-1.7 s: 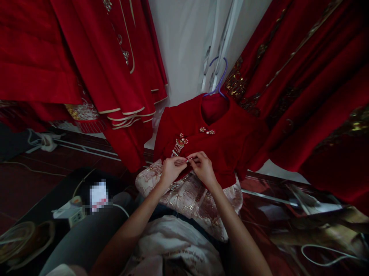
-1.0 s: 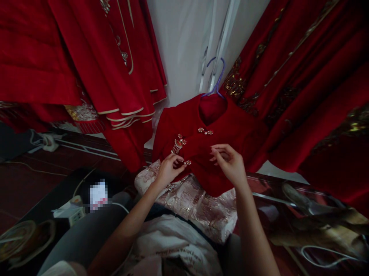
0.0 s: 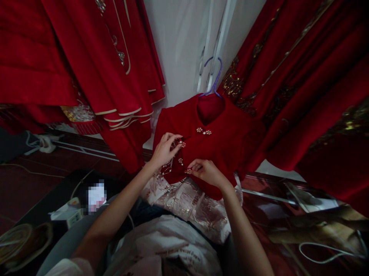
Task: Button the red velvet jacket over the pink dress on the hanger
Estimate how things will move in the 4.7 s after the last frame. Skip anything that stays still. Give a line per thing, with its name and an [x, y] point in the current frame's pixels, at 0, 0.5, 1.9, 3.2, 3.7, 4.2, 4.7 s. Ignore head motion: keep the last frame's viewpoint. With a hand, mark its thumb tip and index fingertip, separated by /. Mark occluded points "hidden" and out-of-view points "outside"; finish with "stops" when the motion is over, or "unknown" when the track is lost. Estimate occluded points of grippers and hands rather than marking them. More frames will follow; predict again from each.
red velvet jacket: [199, 146] [200, 146] [203, 149] [208, 114] [204, 117] [152, 157] [153, 166]
pink brocade dress: [188, 200] [188, 200] [188, 200] [188, 200] [193, 179] stops
left hand: [181, 145]/[182, 138] [184, 143]/[184, 145] [206, 135]/[205, 133] [173, 124]/[171, 111] [159, 106]/[162, 109] [161, 115]/[168, 121] [165, 110]/[167, 115]
right hand: [189, 171]/[188, 170] [194, 169]/[193, 168] [213, 173]/[209, 168] [235, 121]/[246, 125] [247, 111]/[248, 127] [254, 119]/[250, 124] [256, 120]/[250, 121]

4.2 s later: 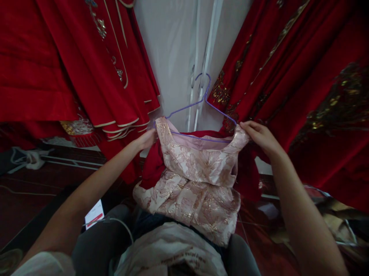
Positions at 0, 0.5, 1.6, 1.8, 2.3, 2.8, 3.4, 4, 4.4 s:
red velvet jacket: [155, 163] [157, 171] stops
pink brocade dress: [193, 181] [193, 181] [194, 194] [193, 193] [193, 190] [193, 187] [193, 186] [191, 182] [189, 182]
left hand: [159, 124]/[165, 129] [163, 119]/[165, 124] [184, 142]/[183, 142] [181, 143]/[180, 142] [179, 144]/[179, 143] [182, 145]/[181, 144] [185, 148]/[185, 147] [159, 125]/[160, 128] [150, 129]/[151, 135]
right hand: [241, 124]/[238, 129] [243, 124]/[238, 126] [232, 164]/[230, 168] [246, 156]/[243, 160] [260, 149]/[256, 150] [262, 131]/[258, 132] [256, 126]/[254, 128] [242, 119]/[241, 125] [241, 118]/[241, 126]

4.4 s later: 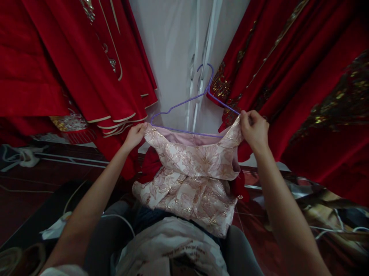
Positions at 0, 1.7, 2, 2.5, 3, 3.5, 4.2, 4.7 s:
red velvet jacket: [150, 165] [152, 162] [151, 163] [151, 166] [149, 159] [153, 155] [163, 142] [172, 144]
pink brocade dress: [189, 178] [194, 176] [194, 176] [195, 177] [194, 177] [193, 179] [195, 184] [194, 180]
left hand: [148, 125]/[149, 131] [166, 142]/[169, 145] [160, 148]/[158, 148] [152, 163]/[159, 159] [153, 151]/[150, 149] unknown
right hand: [243, 112]/[242, 121] [239, 116]/[239, 125] [238, 117]/[239, 125] [238, 116]/[239, 125] [236, 117]/[237, 126] [235, 117]/[238, 125] [239, 115]/[242, 123] [214, 111]/[220, 121]

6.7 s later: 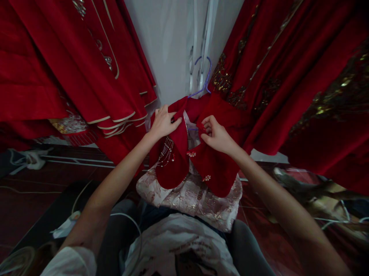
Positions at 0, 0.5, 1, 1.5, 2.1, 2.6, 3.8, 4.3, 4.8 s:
left hand: [182, 119]/[178, 120] [185, 122]/[183, 125] [195, 135]/[190, 130] [197, 134]/[198, 132] [200, 134]/[201, 132] [201, 135]/[202, 134] [203, 133]/[205, 134] [202, 138]/[202, 133] [180, 144]/[189, 147]
right hand: [203, 136]/[203, 126] [213, 143]/[212, 130] [205, 145]/[211, 129] [202, 139]/[204, 128] [206, 132]/[206, 128] [208, 130]/[207, 125] [205, 132]/[207, 123] [221, 147]/[222, 139] [196, 157]/[196, 152]

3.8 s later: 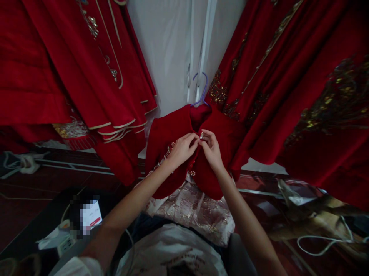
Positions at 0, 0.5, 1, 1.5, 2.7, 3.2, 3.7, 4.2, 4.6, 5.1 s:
left hand: [199, 142]/[200, 142] [197, 146]/[198, 141] [177, 151]/[185, 155] [182, 158]/[181, 155] [172, 151]/[173, 147] [175, 151]/[175, 147] [174, 150]/[174, 147] [177, 170]/[173, 167] [174, 179]/[174, 173] [175, 177]/[174, 171]
right hand: [200, 140]/[202, 132] [215, 156]/[217, 147] [191, 164]/[192, 159] [186, 161]/[191, 159] [180, 149]/[176, 147] [178, 148]/[175, 146] [178, 147]/[175, 146] [196, 167]/[192, 168] [188, 174]/[189, 168] [177, 173]/[178, 169]

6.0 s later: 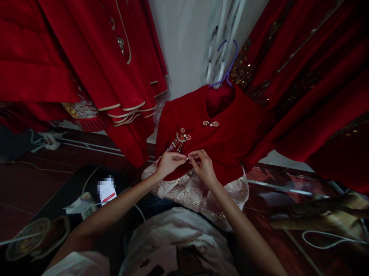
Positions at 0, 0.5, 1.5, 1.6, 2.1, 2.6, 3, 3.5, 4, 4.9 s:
left hand: [187, 160]/[187, 158] [178, 147]/[178, 147] [191, 162]/[188, 160] [191, 162]/[188, 160] [192, 159]/[189, 155] [188, 137]/[188, 134] [187, 134]/[189, 134] [188, 136]/[188, 134] [216, 127]/[216, 122] [214, 123]/[212, 121]
right hand: [191, 157]/[188, 156] [206, 158]/[203, 159] [194, 161]/[196, 160] [194, 162]/[196, 160] [194, 163]/[197, 162] [200, 168]/[201, 165] [199, 168]/[199, 165] [200, 169]/[200, 166] [216, 181]/[215, 176] [229, 129]/[226, 121]

